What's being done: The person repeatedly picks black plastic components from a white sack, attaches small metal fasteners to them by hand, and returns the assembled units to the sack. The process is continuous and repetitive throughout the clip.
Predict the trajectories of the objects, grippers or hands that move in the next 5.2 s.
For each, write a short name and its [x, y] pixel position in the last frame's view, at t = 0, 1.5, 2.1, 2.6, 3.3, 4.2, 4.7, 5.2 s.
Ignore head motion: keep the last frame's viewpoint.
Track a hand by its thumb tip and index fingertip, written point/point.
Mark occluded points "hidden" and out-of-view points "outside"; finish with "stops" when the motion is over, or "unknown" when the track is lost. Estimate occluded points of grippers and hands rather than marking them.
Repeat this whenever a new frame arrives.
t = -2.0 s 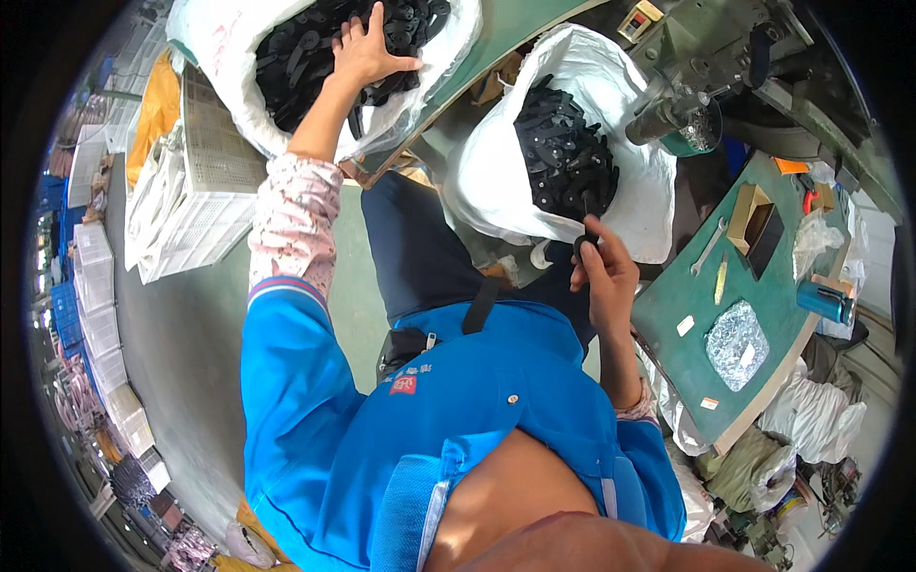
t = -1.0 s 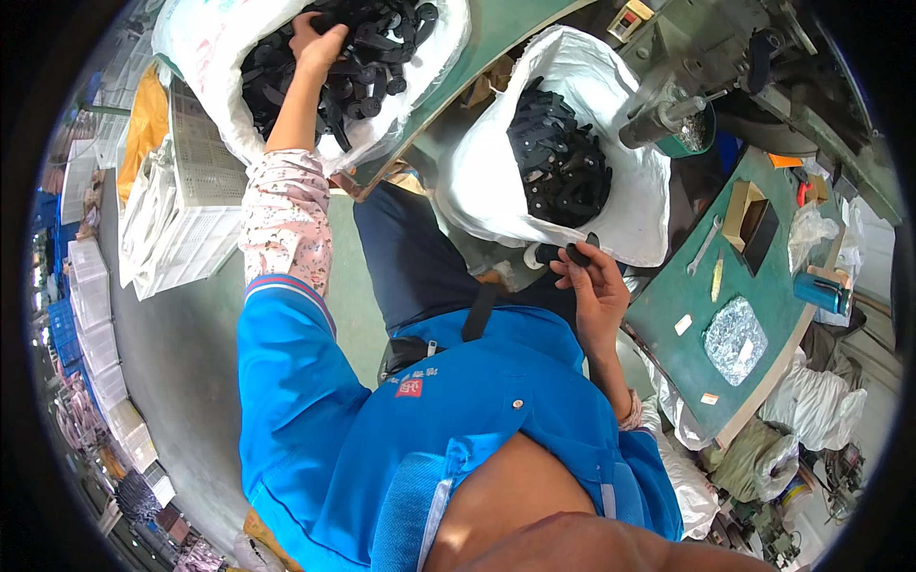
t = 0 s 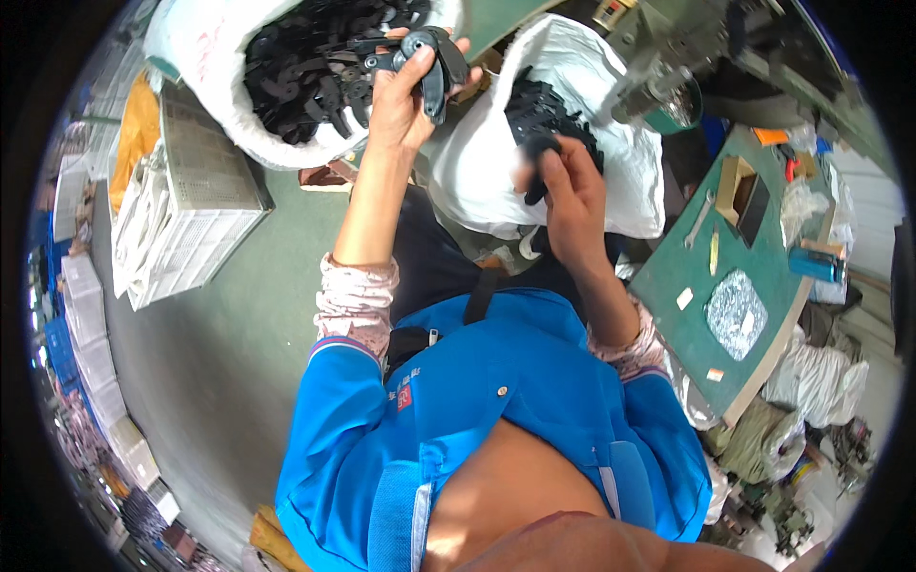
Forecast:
black plastic hinged piece: [540, 160] [668, 186] [717, 102] [702, 102] [702, 102] hidden hidden hidden
bunch of black plastic pieces: [428, 64] [551, 147] [566, 144] [566, 149] [562, 171] [567, 140] [558, 150] [569, 160]
black plastic hinged piece: hidden hidden hidden hidden [635, 185] [710, 99] [652, 74] hidden
black plastic hinged piece: hidden hidden hidden hidden hidden hidden [613, 146] [640, 159]
left hand: [421, 54]/[407, 33] [552, 126]/[575, 97] [584, 143]/[585, 100] [592, 157]/[593, 105] [552, 140]/[594, 159] [573, 141]/[584, 123] [588, 147]/[585, 139] [597, 154]/[605, 158]
right hand: [546, 157]/[530, 149] [648, 190]/[639, 162] [711, 69]/[697, 55] [634, 132]/[628, 113] [650, 181]/[628, 141] [706, 47]/[693, 36] [624, 142]/[607, 133] [647, 145]/[624, 120]

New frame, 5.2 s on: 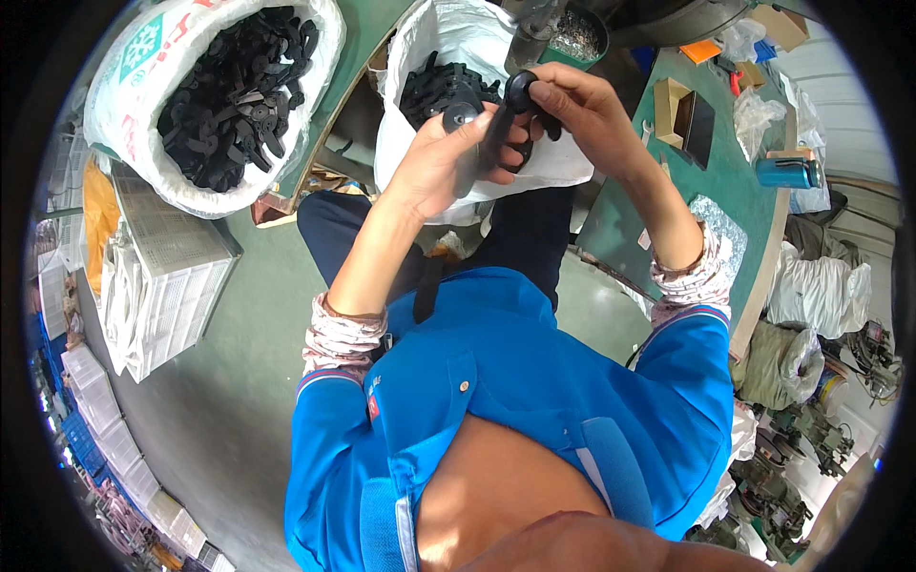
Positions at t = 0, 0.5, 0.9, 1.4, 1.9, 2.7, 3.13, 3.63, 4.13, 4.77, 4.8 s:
bunch of black plastic pieces: [464, 129] [476, 110] [469, 115] [483, 121] hidden hidden hidden hidden hidden hidden hidden
black plastic hinged piece: [518, 103] [599, 22] [527, 17] [527, 17] hidden hidden hidden hidden hidden hidden hidden
black plastic hinged piece: hidden hidden hidden [535, 96] [525, 127] [585, 18] [582, 13] hidden hidden hidden hidden
left hand: [487, 114]/[504, 116] [478, 101]/[488, 90] [472, 103]/[483, 91] [473, 100]/[508, 113] [491, 105]/[531, 138] [485, 124]/[505, 109] [362, 108]/[370, 92] [281, 140]/[259, 69] [262, 142]/[252, 91] [270, 112]/[252, 103] [269, 109]/[251, 102]
right hand: [537, 89]/[510, 72] outside [520, 122]/[509, 80] [541, 109]/[524, 83] [536, 118]/[512, 91] outside [598, 21]/[586, 14] [563, 48]/[564, 12] [498, 210]/[487, 192] [483, 217]/[469, 203] [483, 217]/[469, 202]

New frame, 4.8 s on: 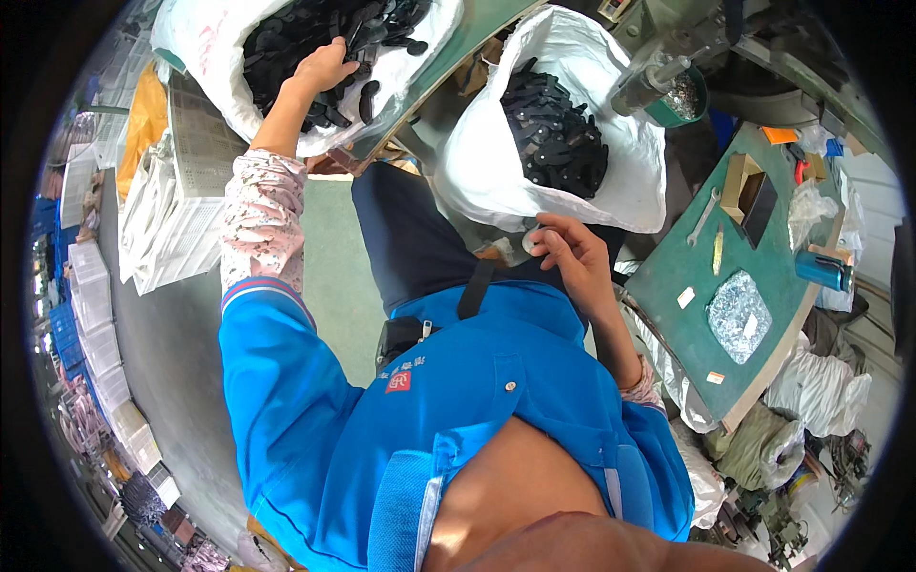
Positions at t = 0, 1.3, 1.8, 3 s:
bunch of black plastic pieces: [351, 49] [524, 114] [585, 190] [529, 96]
black plastic hinged piece: hidden [705, 99] [629, 121] [690, 89]
left hand: [355, 64]/[337, 51] [534, 105]/[547, 69] [616, 180]/[628, 168] [512, 66]/[550, 56]
right hand: [550, 237]/[539, 218] [706, 81]/[694, 57] [659, 127]/[641, 101] [615, 151]/[598, 135]

